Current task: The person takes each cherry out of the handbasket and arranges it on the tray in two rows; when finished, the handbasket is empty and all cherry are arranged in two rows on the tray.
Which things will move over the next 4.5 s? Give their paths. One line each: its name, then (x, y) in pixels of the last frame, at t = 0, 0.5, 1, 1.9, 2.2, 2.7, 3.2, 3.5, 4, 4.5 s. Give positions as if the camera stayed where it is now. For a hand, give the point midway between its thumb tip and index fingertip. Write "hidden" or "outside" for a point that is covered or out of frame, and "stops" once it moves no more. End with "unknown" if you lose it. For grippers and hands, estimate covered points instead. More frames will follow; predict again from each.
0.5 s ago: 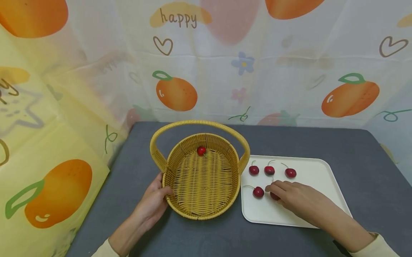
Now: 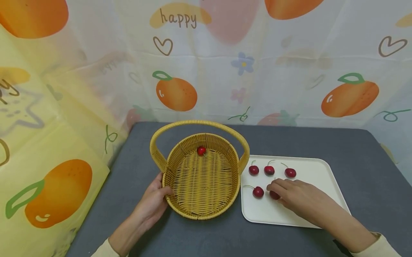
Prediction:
red cherry with stem: (202, 151) (202, 151) (202, 151) hidden hidden hidden hidden hidden (198, 174) (265, 192)
right hand: (269, 196) (257, 197) (207, 182) (191, 143) (193, 149) (190, 154) (192, 155) (189, 156) (196, 179) (255, 197)

